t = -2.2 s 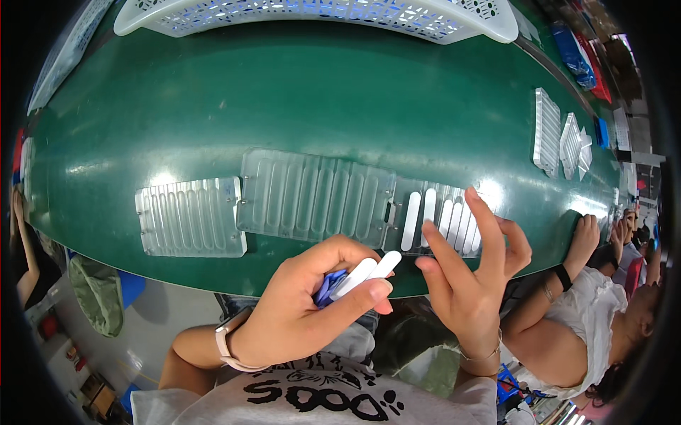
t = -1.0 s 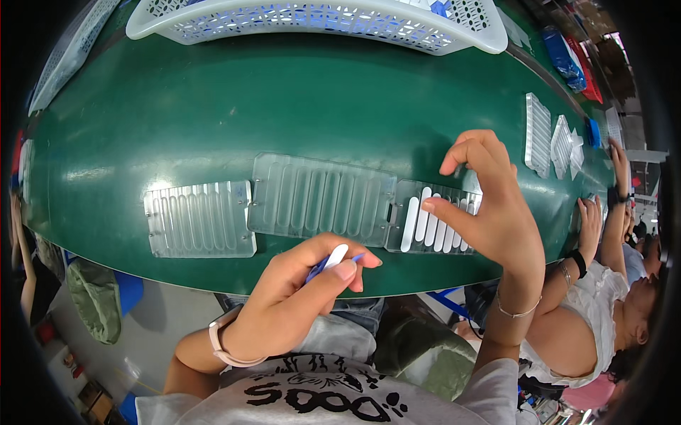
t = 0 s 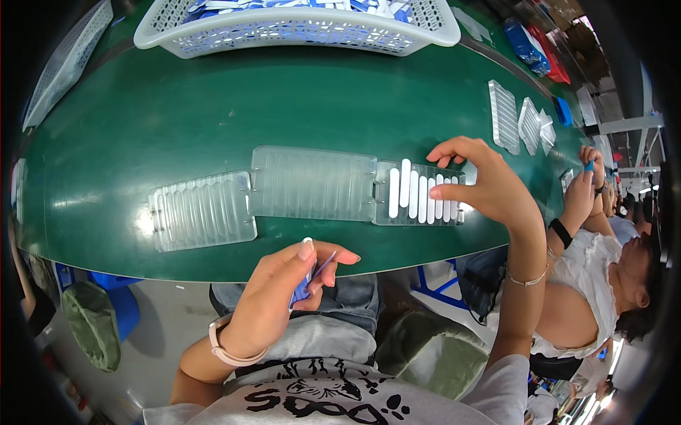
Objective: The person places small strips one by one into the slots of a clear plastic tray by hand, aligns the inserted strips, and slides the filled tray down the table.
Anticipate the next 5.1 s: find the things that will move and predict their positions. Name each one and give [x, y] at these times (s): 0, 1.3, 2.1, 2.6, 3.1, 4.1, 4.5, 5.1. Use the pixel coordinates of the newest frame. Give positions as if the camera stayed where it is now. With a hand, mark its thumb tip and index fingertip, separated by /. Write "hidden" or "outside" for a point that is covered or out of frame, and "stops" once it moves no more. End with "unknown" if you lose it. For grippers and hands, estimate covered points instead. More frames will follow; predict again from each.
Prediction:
bunch of blue and white strips: [306, 278] [278, 255] [290, 270] [290, 272] [320, 270] [303, 256] [294, 264] [292, 271]
blue and white strip: hidden hidden [359, 247] [361, 194] [350, 188] stops
blue and white strip: hidden hidden hidden hidden [329, 261] [356, 190] [360, 179] [345, 188]
left hand: [306, 239]/[350, 258] [300, 240]/[308, 255] [323, 258]/[338, 270] [296, 234]/[340, 239] [318, 243]/[334, 213] [308, 249]/[341, 237] [307, 267]/[325, 224] [316, 271]/[322, 269]
right hand: [435, 193]/[437, 160] [320, 278]/[324, 253] [377, 249]/[373, 238] [378, 179]/[385, 169] [339, 263]/[340, 235] [382, 185]/[386, 175] [365, 195]/[380, 160] [341, 263]/[333, 231]

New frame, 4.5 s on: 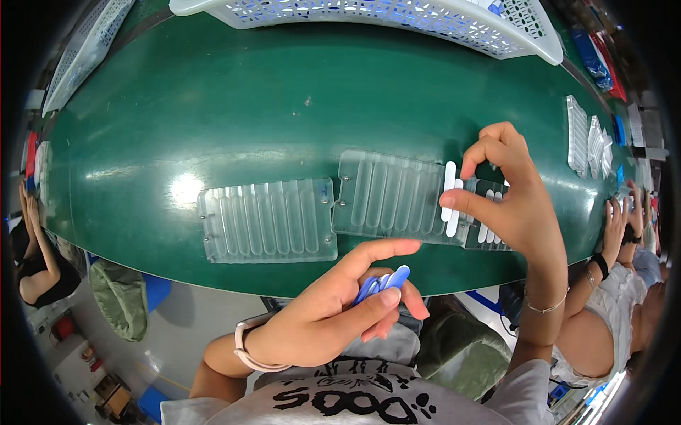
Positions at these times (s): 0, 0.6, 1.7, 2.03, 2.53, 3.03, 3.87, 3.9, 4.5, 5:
bunch of blue and white strips: [379, 286] [376, 294] [323, 276] [331, 289] [306, 284] [332, 272] [346, 305] [329, 317] [332, 290] [326, 298]
blue and white strip: [448, 190] [438, 209] stops
blue and white strip: hidden hidden [419, 221] [439, 231] [431, 202] [423, 212] stops
blue and white strip: hidden hidden hidden [410, 261] [390, 271] [398, 271] [409, 210] stops
blue and white strip: hidden hidden hidden hidden hidden hidden [383, 321] [387, 321] [410, 211] [392, 210]
left hand: [396, 292]/[415, 242] [404, 297]/[408, 292] [374, 288]/[371, 267] [387, 280]/[374, 274] [366, 278]/[345, 293] [367, 263]/[373, 285] [352, 311]/[397, 299] [336, 305]/[398, 299] [364, 291]/[393, 273] [343, 279]/[368, 272]
right hand: [451, 208]/[473, 173] [433, 291]/[430, 258] [451, 213]/[456, 206] [465, 220]/[465, 214] [444, 194]/[458, 157] [435, 261]/[434, 254] [427, 311]/[424, 313] [442, 307]/[439, 321] [447, 189]/[454, 175] [414, 185]/[425, 150]

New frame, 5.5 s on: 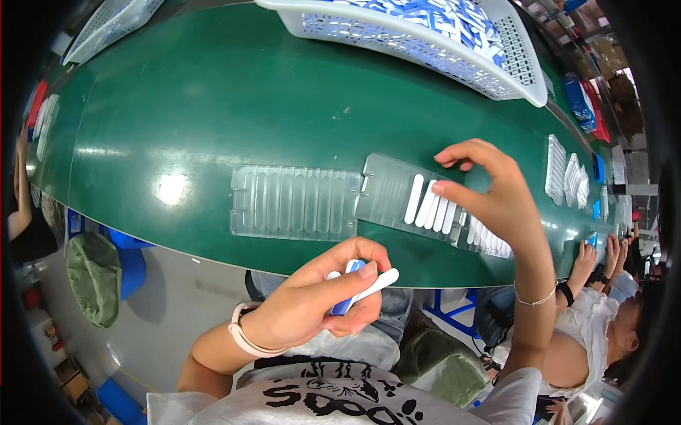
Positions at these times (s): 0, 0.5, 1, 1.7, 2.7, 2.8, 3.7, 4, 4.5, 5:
bunch of blue and white strips: [351, 286] [358, 282] [351, 276] [358, 256] [337, 245] [337, 249] [314, 235] [305, 232] [320, 228] [310, 238]
blue and white strip: [376, 285] [387, 267] [398, 249] [393, 198] [402, 192] stops
blue and white strip: hidden hidden hidden hidden [384, 237] [383, 239] [375, 223] [436, 180] [364, 230] [401, 186]
left hand: [370, 266]/[384, 272] [374, 252]/[411, 260] [370, 254]/[382, 279] [377, 262]/[382, 275] [363, 246]/[363, 250] [364, 245]/[361, 253] [343, 228]/[334, 252] [331, 226]/[337, 244] [340, 218]/[352, 248] [336, 229]/[343, 251]
right hand: [438, 187]/[445, 163] [407, 263]/[406, 240] [423, 238]/[424, 230] [400, 185]/[406, 171] [396, 250]/[386, 225] [396, 249]/[385, 227] [405, 232]/[396, 222] [429, 198]/[434, 188] [401, 254]/[397, 249] [408, 182]/[411, 171]

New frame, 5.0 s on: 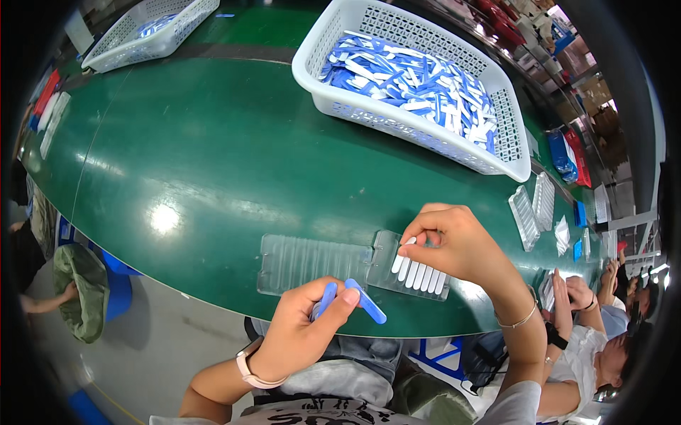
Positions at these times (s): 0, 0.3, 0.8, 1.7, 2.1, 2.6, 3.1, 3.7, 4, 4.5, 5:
clear slotted plastic tray: [410, 267] [410, 267] [410, 267] [484, 274] [515, 289] [528, 290] stops
clear slotted plastic tray: [314, 265] [314, 265] [314, 265] [314, 265] [346, 270] [442, 291] [449, 294] stops
bunch of blue and white strips: [330, 299] [332, 291] [338, 305] [234, 256] [282, 246] [425, 282] [422, 272] [412, 302] [421, 310] [426, 319] [418, 322]
blue and white strip: [366, 302] [369, 295] [389, 256] hidden hidden hidden hidden hidden hidden hidden hidden
blue and white strip: hidden hidden hidden hidden hidden hidden [439, 285] [448, 305] [455, 324] [470, 299] [477, 295]
left hand: [353, 293]/[356, 309] [356, 284]/[356, 304] [351, 300]/[351, 316] [226, 234]/[232, 242] [285, 234]/[286, 240] [438, 279]/[436, 277] [424, 268]/[426, 273] [429, 305]/[425, 307] [442, 306]/[435, 314] [446, 317]/[448, 317] [447, 328]/[447, 305]
right hand: [408, 253]/[411, 242] [397, 278]/[397, 244] [400, 247]/[402, 240] [468, 296]/[482, 242] [504, 308]/[514, 268] [441, 321]/[449, 284] [430, 310]/[443, 287] [459, 310]/[457, 305] [446, 338]/[459, 323] [470, 291]/[484, 273] [446, 339]/[460, 323]

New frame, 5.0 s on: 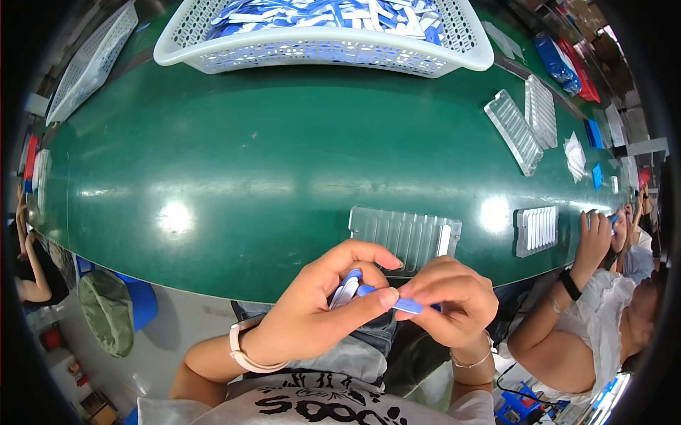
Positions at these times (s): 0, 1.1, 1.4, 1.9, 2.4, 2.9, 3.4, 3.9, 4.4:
bunch of blue and white strips: [347, 289] [360, 293] [369, 305] [355, 308] [341, 289] [320, 270] [329, 271] [339, 271] [350, 271]
blue and white strip: [392, 299] [409, 249] [409, 249] [409, 249] [409, 249] [409, 249] [411, 252] [412, 244] [414, 244]
blue and white strip: hidden hidden hidden [422, 312] [448, 249] [444, 245] stops
blue and white strip: hidden hidden hidden hidden [399, 297] [389, 279] [453, 254] [424, 242] [425, 245]
left hand: [390, 296]/[394, 263] [372, 304]/[378, 224] [381, 315]/[392, 244] [394, 326]/[418, 279] [379, 295]/[383, 260] [372, 273]/[353, 223] [399, 308]/[413, 268] [373, 294]/[396, 262] [325, 194]/[373, 198]
right hand: [398, 312]/[410, 289] [436, 278]/[448, 254] [406, 307]/[404, 289] [435, 340]/[426, 341] [468, 240]/[479, 229] [437, 259]/[443, 238] [460, 276]/[461, 273] [434, 281]/[432, 249] [390, 334]/[415, 305]

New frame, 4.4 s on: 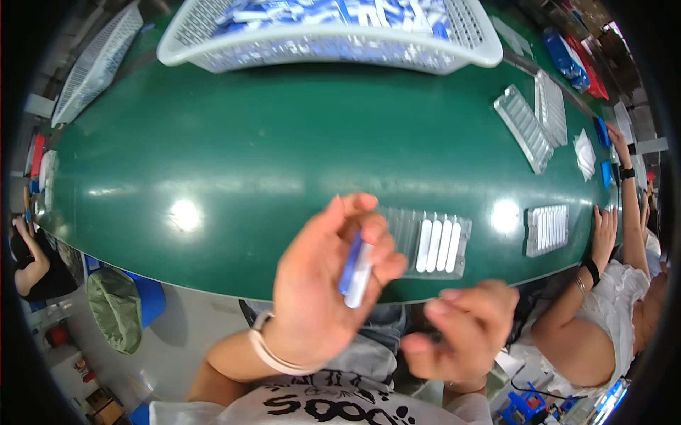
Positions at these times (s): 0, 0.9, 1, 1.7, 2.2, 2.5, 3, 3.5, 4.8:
bunch of blue and white strips: [356, 270] [351, 346] [353, 338] [367, 278] [351, 272] [350, 275] [351, 273] [347, 298] [317, 304]
blue and white strip: hidden [400, 314] [408, 321] [448, 271] [417, 259] [415, 249] [410, 236] [401, 243] [401, 243]
left hand: [330, 193]/[379, 196] [382, 303]/[419, 291] [390, 305]/[418, 293] [389, 272]/[393, 285] [369, 263]/[360, 272] [369, 267]/[360, 273] [367, 266]/[361, 277] [357, 264]/[390, 279] [269, 229]/[351, 238]
right hand: [397, 333]/[422, 304] [412, 307]/[401, 296] [413, 312]/[403, 302] [449, 284]/[462, 264] [411, 289]/[416, 262] [408, 289]/[417, 265] [400, 278]/[411, 249] [411, 280]/[417, 264] [395, 235]/[399, 196]

